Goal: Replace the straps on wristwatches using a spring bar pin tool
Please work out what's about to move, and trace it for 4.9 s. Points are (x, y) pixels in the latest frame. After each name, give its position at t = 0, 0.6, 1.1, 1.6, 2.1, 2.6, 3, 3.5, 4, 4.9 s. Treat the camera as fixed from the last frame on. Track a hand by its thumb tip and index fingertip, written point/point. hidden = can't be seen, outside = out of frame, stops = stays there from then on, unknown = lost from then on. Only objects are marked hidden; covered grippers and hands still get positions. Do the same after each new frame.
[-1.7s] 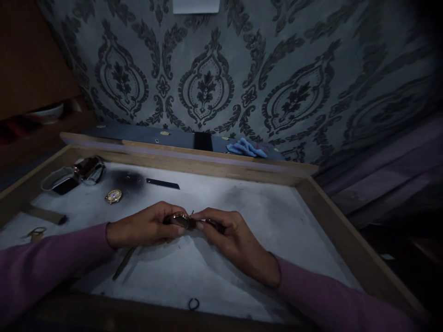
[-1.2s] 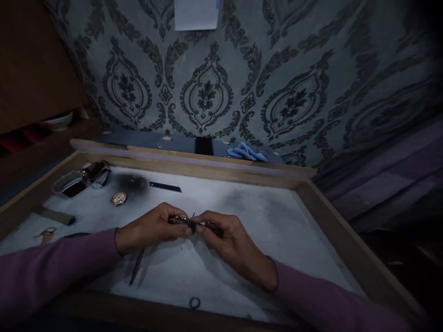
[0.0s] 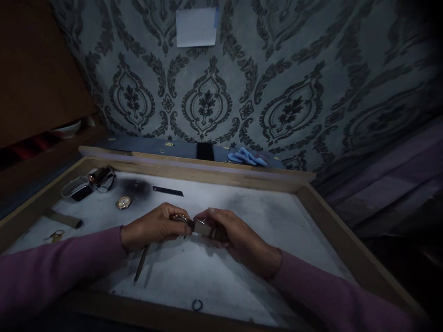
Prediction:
thin metal spring bar tool: (201, 221) (204, 213) (203, 224) (202, 224) (210, 209) (204, 217) (199, 220) stops
right hand: (202, 208)/(195, 220) (201, 212)/(200, 216) (194, 228)/(193, 234) (191, 229)/(195, 234) (207, 211)/(208, 217) (206, 214)/(204, 226) (201, 216)/(200, 229) (200, 217)/(200, 232) (200, 217)/(201, 234) (198, 219)/(202, 237)

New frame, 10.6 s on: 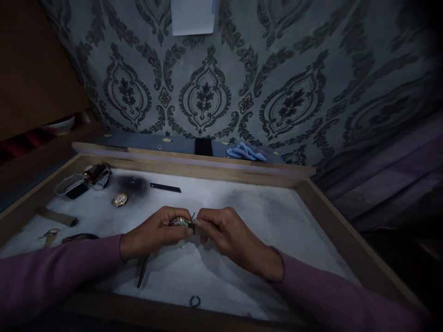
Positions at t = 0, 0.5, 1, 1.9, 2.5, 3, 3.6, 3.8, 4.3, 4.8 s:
right hand: (195, 220)/(199, 240) (194, 221)/(199, 241) (195, 221)/(204, 239) (195, 217)/(198, 229) (197, 222)/(193, 236) (196, 222)/(194, 233) (196, 223)/(195, 236) (197, 224)/(195, 238) (197, 224)/(196, 237) (198, 220)/(197, 231)

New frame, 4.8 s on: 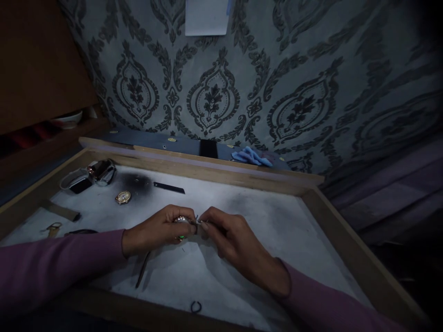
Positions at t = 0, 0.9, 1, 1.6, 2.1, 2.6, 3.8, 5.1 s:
right hand: (203, 223)/(202, 234) (200, 224)/(201, 238) (200, 224)/(201, 239) (200, 226)/(200, 242) (200, 224)/(199, 238) (199, 226)/(200, 244) (201, 228)/(209, 249) (204, 229)/(206, 249)

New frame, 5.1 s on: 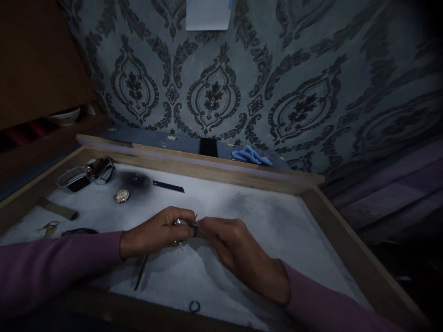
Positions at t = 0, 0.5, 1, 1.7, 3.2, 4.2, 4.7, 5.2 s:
right hand: (203, 229)/(206, 249) (214, 233)/(196, 239) (205, 228)/(201, 239) (201, 226)/(198, 238) (204, 223)/(198, 234) stops

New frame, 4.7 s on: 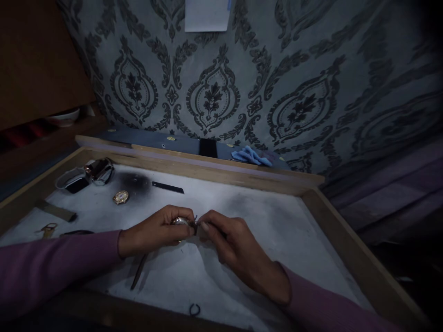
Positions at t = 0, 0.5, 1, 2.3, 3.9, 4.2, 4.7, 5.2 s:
thin metal spring bar tool: (198, 224) (198, 224) (198, 224) (198, 225) (200, 222) (202, 222) (210, 221) (209, 218)
right hand: (203, 223)/(198, 236) (203, 223)/(198, 237) (203, 223)/(199, 237) (201, 224)/(198, 237) (202, 219)/(201, 232) (201, 216)/(203, 225) (198, 225)/(195, 229) (200, 225)/(191, 223)

